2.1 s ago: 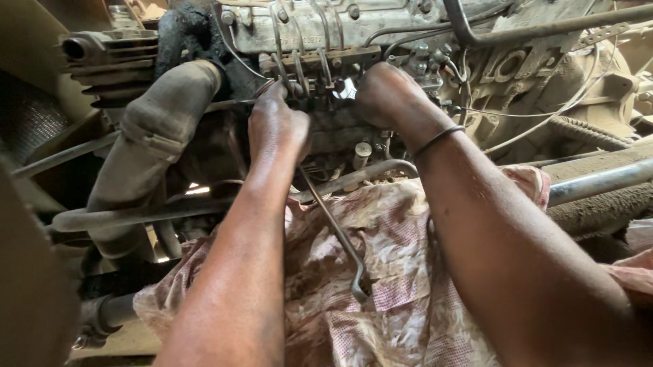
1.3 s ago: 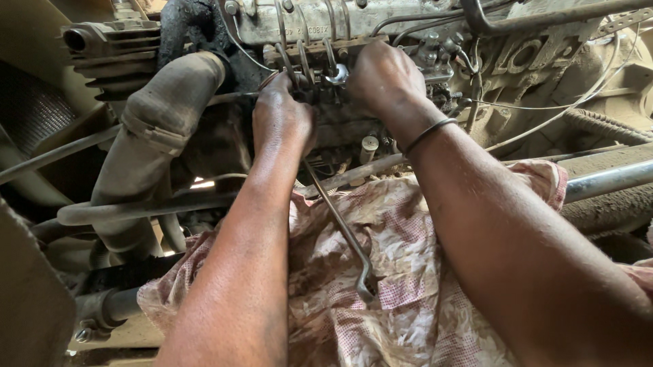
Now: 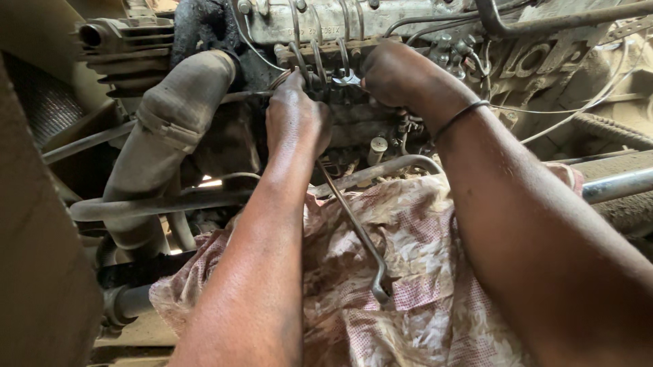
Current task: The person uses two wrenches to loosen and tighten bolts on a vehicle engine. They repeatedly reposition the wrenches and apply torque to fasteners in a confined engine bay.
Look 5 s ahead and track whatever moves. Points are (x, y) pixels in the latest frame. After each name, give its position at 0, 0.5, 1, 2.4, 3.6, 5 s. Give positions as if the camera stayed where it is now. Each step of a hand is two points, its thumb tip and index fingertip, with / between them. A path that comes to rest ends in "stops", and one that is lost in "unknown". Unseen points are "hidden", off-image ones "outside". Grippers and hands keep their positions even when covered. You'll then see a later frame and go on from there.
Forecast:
silver open-end wrench: (358, 82) (336, 110) (369, 87) (347, 113) (355, 77) (347, 113)
right hand: (365, 84)/(370, 92) (329, 95)/(336, 104) (386, 90)/(391, 94) (343, 90)/(343, 106) (373, 75)/(382, 78) (342, 92)/(351, 112)

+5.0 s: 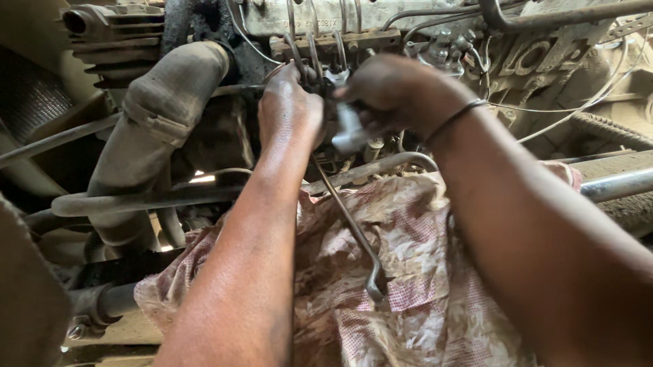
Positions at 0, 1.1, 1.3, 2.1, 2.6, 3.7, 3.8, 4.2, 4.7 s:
silver open-end wrench: (345, 110) (332, 110) (331, 112) (333, 106) (331, 113) (353, 73) (350, 68) (350, 67) (354, 73)
long offset ring wrench: (339, 203) (340, 200) (340, 202) (338, 207) (324, 220) (334, 203) (333, 201) (336, 204) (330, 207)
left hand: (307, 96)/(314, 78) (310, 95)/(314, 76) (311, 95)/(316, 77) (321, 113)/(321, 119) (321, 119)/(314, 125) (306, 100)/(310, 81) (307, 101)/(308, 82) (312, 97)/(310, 80) (310, 100)/(305, 76)
right hand: (340, 89)/(349, 109) (328, 90)/(336, 94) (338, 92)/(341, 98) (330, 97)/(334, 107) (339, 94)/(337, 107) (372, 78)/(379, 77) (373, 74)/(381, 76) (372, 68)/(380, 69) (371, 65)/(382, 63)

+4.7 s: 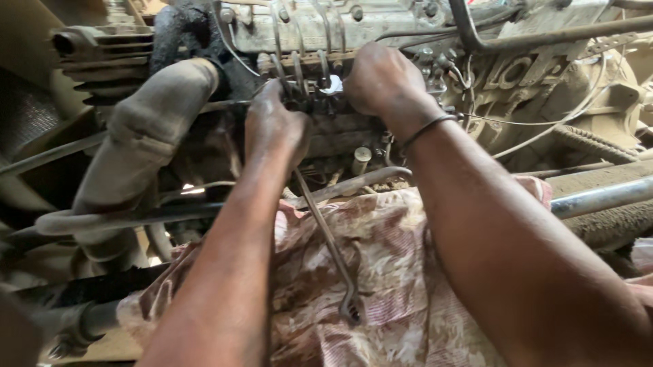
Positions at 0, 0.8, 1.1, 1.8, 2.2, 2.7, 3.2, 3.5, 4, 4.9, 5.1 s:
silver open-end wrench: (340, 87) (338, 88) (345, 88) (342, 88) (345, 98) (323, 130) (351, 93) (340, 82) (345, 79) (342, 116) (313, 116)
long offset ring wrench: (318, 220) (317, 220) (318, 220) (319, 219) (317, 210) (317, 206) (319, 210) (319, 206) (318, 207) (323, 204) (325, 204)
left hand: (296, 114)/(291, 90) (291, 113)/(293, 89) (293, 113)/(288, 90) (294, 101)/(296, 78) (297, 104)/(294, 84) (301, 105)/(294, 85) (294, 106)/(299, 88) (294, 103)/(297, 87) (287, 111)/(300, 91) (292, 103)/(296, 86) (307, 100)/(303, 87)
right hand: (356, 80)/(367, 77) (353, 90)/(361, 91) (362, 92)/(366, 95) (356, 86)/(363, 87) (340, 96)/(355, 109) (317, 118)/(328, 130) (365, 100)/(373, 100) (349, 82)/(369, 84) (356, 72)/(376, 64) (335, 97)/(342, 116) (311, 109)/(308, 136)

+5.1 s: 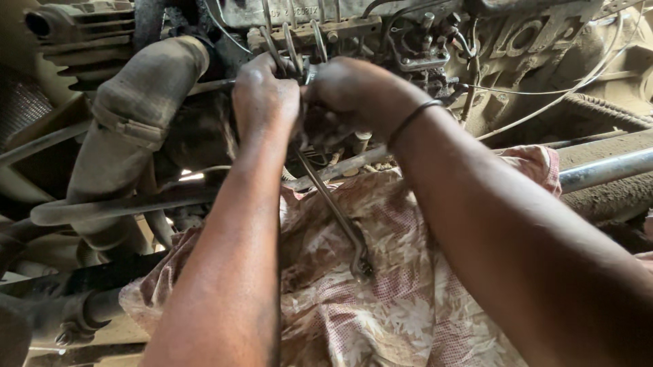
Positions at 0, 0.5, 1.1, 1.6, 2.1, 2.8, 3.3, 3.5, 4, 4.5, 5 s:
silver open-end wrench: (305, 98) (299, 103) (305, 95) (351, 95) (339, 63) (330, 63) (342, 77) (337, 90) (309, 97) (296, 96) (290, 99)
long offset ring wrench: (321, 189) (321, 192) (313, 208) (314, 211) (312, 208) (316, 208) (316, 207) (312, 203) (304, 204) (299, 206) (297, 200)
left hand: (299, 82)/(294, 68) (262, 86)/(266, 80) (293, 115)/(294, 114) (303, 109)/(300, 112) (310, 111)/(310, 116) (312, 106)/(313, 114) (309, 102)/(299, 106) (302, 93)/(296, 112) (319, 107)/(299, 113) (260, 90)/(264, 97) (277, 109)/(255, 105)
right hand: (303, 90)/(301, 119) (304, 92)/(312, 108) (308, 88)/(312, 97) (348, 95)/(346, 98) (361, 54)/(365, 59) (348, 78)/(355, 62) (340, 77)/(361, 80) (333, 83)/(343, 96) (314, 85)/(321, 98) (305, 99)/(309, 108) (287, 175)/(292, 180)

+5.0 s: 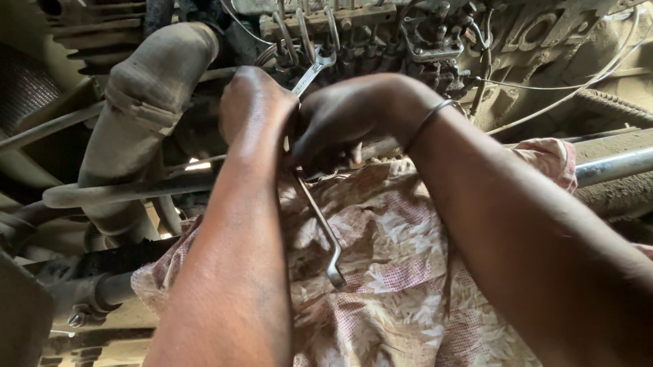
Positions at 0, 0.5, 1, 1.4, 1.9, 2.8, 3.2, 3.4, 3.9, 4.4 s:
silver open-end wrench: (301, 87) (305, 85) (301, 83) (296, 80) (293, 79) (303, 73) (300, 73) (300, 78) stops
long offset ring wrench: (305, 191) (319, 180) (416, 119) (415, 93) (412, 93) (405, 89) stops
left hand: (288, 97)/(265, 93) (296, 98)/(274, 96) (300, 100)/(279, 102) (272, 91)/(273, 99) (274, 91)/(267, 102) (291, 83)/(278, 84) (280, 89)/(276, 106) (287, 96)/(279, 101) (284, 96)/(280, 100) (292, 97)/(283, 95)
right hand: (297, 164)/(301, 169) (289, 146)/(295, 161) (378, 90)/(388, 111) (398, 52)/(392, 72) (399, 60)/(399, 69) (387, 64)/(390, 65) (387, 65)/(390, 67) (385, 66)/(390, 70) (387, 69)/(390, 76) (388, 71)/(391, 79)

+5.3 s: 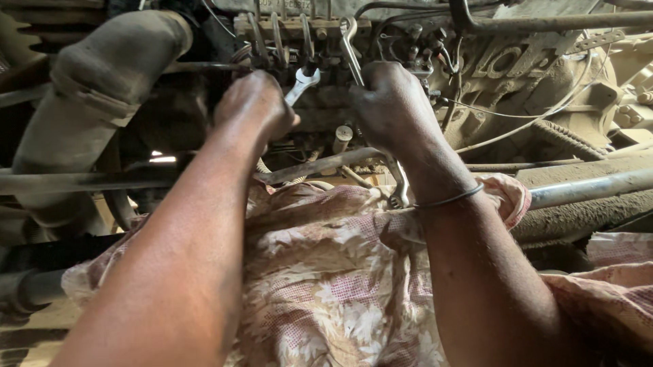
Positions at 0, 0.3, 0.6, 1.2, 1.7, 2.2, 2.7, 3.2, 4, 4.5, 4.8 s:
silver open-end wrench: (291, 98) (309, 104) (310, 106) (309, 105) (278, 79) (272, 79) (290, 98) (318, 102) stops
left hand: (292, 119)/(274, 118) (329, 107)/(304, 119) (332, 91)/(310, 107) (323, 85)/(317, 98) (255, 70)/(256, 87) (262, 92)/(249, 86) (310, 98)/(294, 104) (325, 86)/(326, 101) (331, 87)/(319, 107) (329, 86)/(329, 96) (316, 96)/(333, 105)
right hand: (343, 91)/(358, 101) (341, 89)/(357, 99) (348, 91)/(359, 98) (343, 89)/(346, 94) (347, 91)/(356, 100) (348, 90)/(361, 101) (349, 90)/(360, 97) (340, 90)/(351, 103) stops

